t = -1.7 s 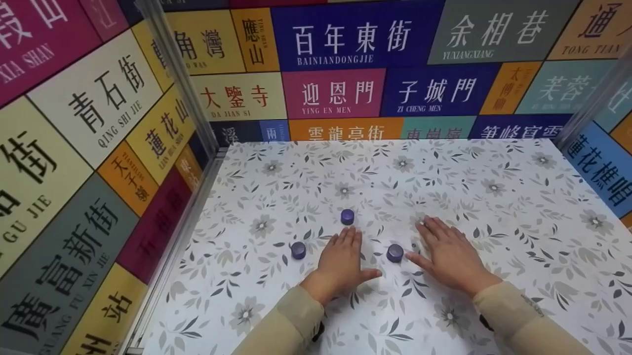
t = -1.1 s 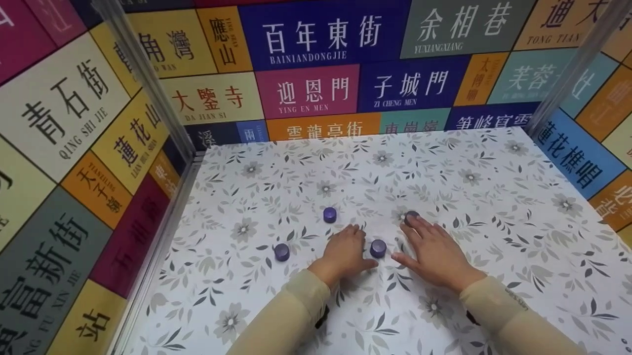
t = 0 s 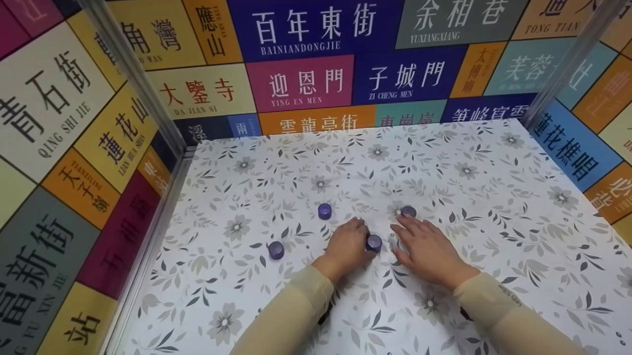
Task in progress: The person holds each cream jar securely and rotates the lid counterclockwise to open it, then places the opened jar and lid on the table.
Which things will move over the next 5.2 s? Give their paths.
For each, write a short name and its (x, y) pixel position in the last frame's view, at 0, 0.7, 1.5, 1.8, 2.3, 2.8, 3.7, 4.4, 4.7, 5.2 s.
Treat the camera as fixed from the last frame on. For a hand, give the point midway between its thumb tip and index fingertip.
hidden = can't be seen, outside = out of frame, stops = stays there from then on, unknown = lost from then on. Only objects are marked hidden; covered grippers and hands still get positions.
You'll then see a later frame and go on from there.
right hand: (399, 233) (387, 235) stops

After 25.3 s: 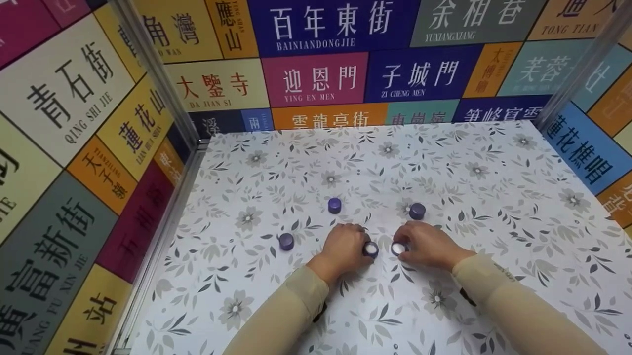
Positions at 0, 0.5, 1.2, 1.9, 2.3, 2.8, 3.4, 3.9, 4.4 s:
left hand: (372, 247) (372, 248) (380, 232) (394, 211) (404, 203) (413, 205) (417, 208) (420, 209) (411, 207)

